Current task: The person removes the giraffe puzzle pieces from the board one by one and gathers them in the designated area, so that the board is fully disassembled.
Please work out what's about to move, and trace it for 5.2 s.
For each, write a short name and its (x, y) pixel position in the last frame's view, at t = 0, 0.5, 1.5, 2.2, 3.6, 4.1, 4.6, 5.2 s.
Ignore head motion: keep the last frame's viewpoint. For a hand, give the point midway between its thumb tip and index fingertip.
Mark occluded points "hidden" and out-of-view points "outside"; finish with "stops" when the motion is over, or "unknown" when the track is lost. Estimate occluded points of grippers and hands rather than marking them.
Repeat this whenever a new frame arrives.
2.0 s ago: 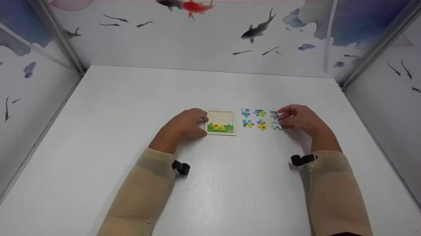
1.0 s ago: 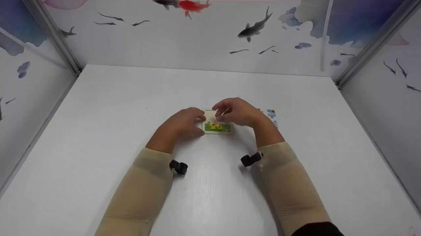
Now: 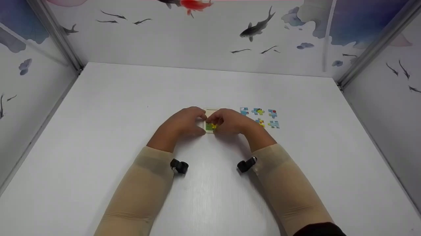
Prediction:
green corner puzzle piece with yellow tab: (209, 126) (209, 126) (210, 125) (234, 123) (247, 136) stops
right hand: (215, 128) (215, 128) (215, 126) (239, 121) (246, 123) (223, 121) (224, 128) (223, 128)

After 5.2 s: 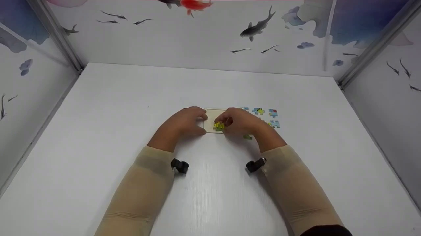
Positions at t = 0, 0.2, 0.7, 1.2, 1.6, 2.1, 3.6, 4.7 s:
yellow spotted giraffe body puzzle piece: (219, 126) (220, 126) (220, 125) (251, 123) (262, 130) (262, 135) stops
right hand: (224, 128) (223, 126) (226, 121) (255, 118) (265, 124) (266, 127) (232, 125) (233, 124)

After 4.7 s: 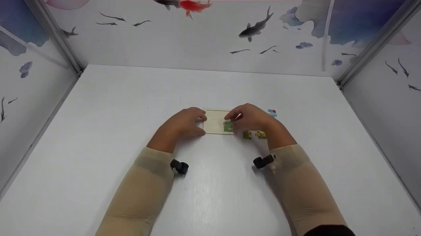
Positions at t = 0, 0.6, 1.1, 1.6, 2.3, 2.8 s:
green grass corner puzzle piece: (228, 127) (261, 122) (275, 133) (277, 136) stops
right hand: (232, 124) (264, 119) (279, 128) (280, 131) (276, 118) (254, 108)

